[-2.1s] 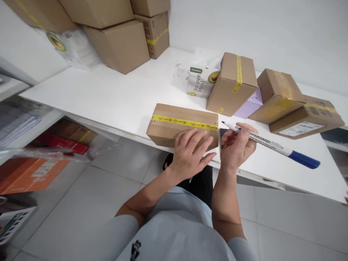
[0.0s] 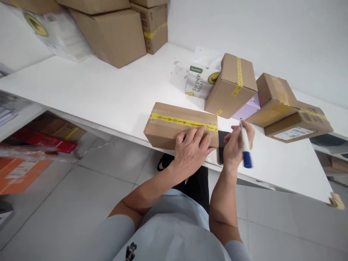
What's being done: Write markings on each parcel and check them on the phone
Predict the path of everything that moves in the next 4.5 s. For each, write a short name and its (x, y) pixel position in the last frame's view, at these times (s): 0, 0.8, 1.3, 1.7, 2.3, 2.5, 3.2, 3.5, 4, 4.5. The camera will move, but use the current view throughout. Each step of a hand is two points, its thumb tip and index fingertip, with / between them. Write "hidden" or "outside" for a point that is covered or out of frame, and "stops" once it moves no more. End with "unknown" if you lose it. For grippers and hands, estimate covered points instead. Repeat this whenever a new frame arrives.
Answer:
black smartphone: (223, 145) (225, 144) (226, 147) (247, 150) (219, 155) (224, 157) (220, 156) stops
left hand: (212, 146)/(209, 134) (212, 146)/(210, 134) (213, 146)/(209, 134) (229, 181)/(226, 162) (203, 183)/(210, 167) (202, 184)/(204, 157) (199, 186)/(200, 156) (197, 186)/(198, 155) stops
right hand: (237, 127)/(237, 121) (219, 143)/(231, 134) (218, 149)/(240, 142) (237, 157)/(255, 144) (233, 163)/(230, 151) (235, 165)/(235, 156) (228, 167)/(233, 157) (225, 167)/(231, 157) (222, 167)/(231, 158) (221, 167)/(231, 158)

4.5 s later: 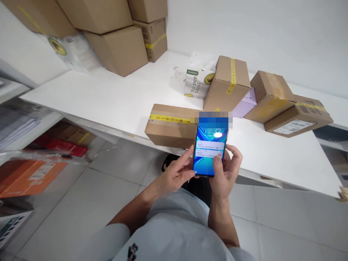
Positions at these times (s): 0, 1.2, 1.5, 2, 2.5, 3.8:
long cardboard box with yellow tape: (176, 125) (176, 125) (176, 125) (176, 125) (180, 125) (328, 132)
black smartphone: (211, 146) (244, 150) (247, 148) (238, 142) stops
left hand: (193, 174)/(193, 145) (232, 177)/(235, 152) (213, 169)/(220, 155) (190, 158)/(196, 153) (148, 139)/(142, 130) (176, 97)/(172, 89)
right hand: (214, 156)/(225, 148) (228, 157)/(246, 147) (234, 155)/(259, 152) (221, 143)/(240, 126) (199, 149)/(202, 113) (314, 139)/outside

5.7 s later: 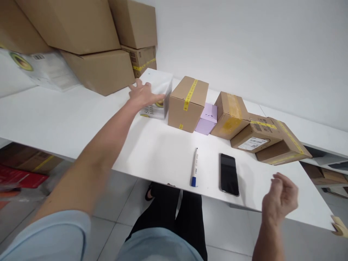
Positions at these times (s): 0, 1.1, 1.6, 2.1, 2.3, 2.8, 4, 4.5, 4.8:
white marker with blue cap: (195, 167) (229, 185) (251, 209) (219, 189) (221, 190) (224, 201) (228, 194) stops
white avocado-print box: (155, 93) (184, 157) (185, 157) (185, 156) (184, 159) (178, 149) (188, 156) (191, 152) (192, 150)
left hand: (165, 96)/(149, 87) (185, 182)/(176, 162) (185, 181)/(176, 163) (182, 186)/(173, 163) (163, 182)/(157, 153) (161, 194)/(152, 169) (163, 167)/(161, 141) (165, 185)/(157, 154) (167, 187)/(159, 155)

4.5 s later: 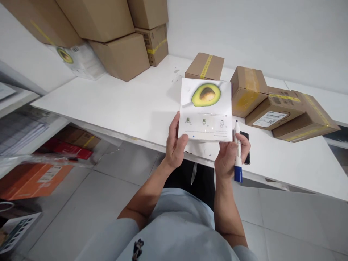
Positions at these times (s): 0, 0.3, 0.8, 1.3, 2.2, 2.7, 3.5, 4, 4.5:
white marker with blue cap: (238, 150) (238, 151) (237, 151) (234, 153) (217, 167) (229, 165) (231, 153) (274, 151) (263, 144)
white avocado-print box: (206, 111) (207, 111) (208, 112) (208, 113) (201, 125) (201, 124) (200, 124) (201, 122) (201, 122)
left hand: (185, 137)/(178, 113) (186, 139)/(179, 115) (187, 142)/(180, 117) (186, 143)/(180, 121) (182, 155)/(175, 139) (183, 153)/(170, 134) (189, 142)/(190, 137) (200, 143)/(193, 136) (200, 143)/(193, 137)
right hand: (233, 143)/(236, 136) (230, 142)/(235, 137) (229, 143)/(236, 136) (226, 146)/(234, 138) (207, 159)/(214, 151) (218, 154)/(227, 151) (223, 143)/(229, 138) (251, 145)/(242, 141) (220, 140)/(220, 138)

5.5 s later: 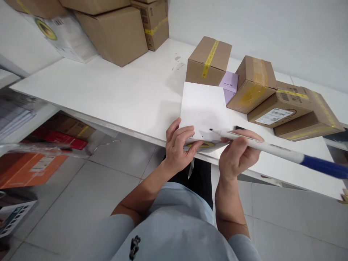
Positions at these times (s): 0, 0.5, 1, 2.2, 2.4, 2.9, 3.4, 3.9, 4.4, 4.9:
white marker with blue cap: (280, 152) (222, 142) hidden hidden hidden hidden hidden hidden hidden hidden
black smartphone: (241, 129) (241, 129) (241, 129) (221, 154) (206, 156) (207, 160) (207, 155) (205, 155) stops
left hand: (203, 140)/(195, 134) (204, 141)/(196, 134) (203, 141)/(195, 134) (213, 161)/(221, 147) (190, 157)/(201, 150) (189, 150)/(201, 152) (189, 146)/(203, 145) stops
right hand: (242, 138)/(234, 133) (225, 140)/(221, 131) (219, 136)/(216, 126) (202, 173)/(243, 160) (208, 172)/(225, 156) (220, 167)/(219, 161) (219, 164)/(220, 156) (217, 164)/(219, 155) stops

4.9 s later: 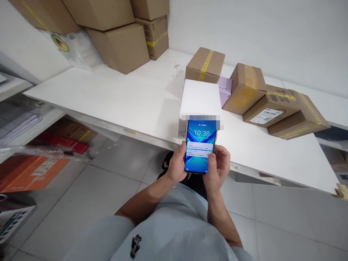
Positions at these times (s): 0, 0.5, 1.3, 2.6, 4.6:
black smartphone: (201, 146) (207, 148) (238, 147) (235, 143) (235, 143)
white avocado-print box: (201, 107) (201, 107) (201, 107) (186, 114) (335, 131)
left hand: (187, 138)/(200, 140) (192, 141)/(203, 142) (203, 157)/(212, 147) (186, 164)/(197, 142) (218, 82)/(207, 70)
right hand: (211, 154)/(213, 148) (214, 161)/(224, 149) (227, 154)/(254, 147) (187, 148)/(229, 119) (303, 137)/(335, 143)

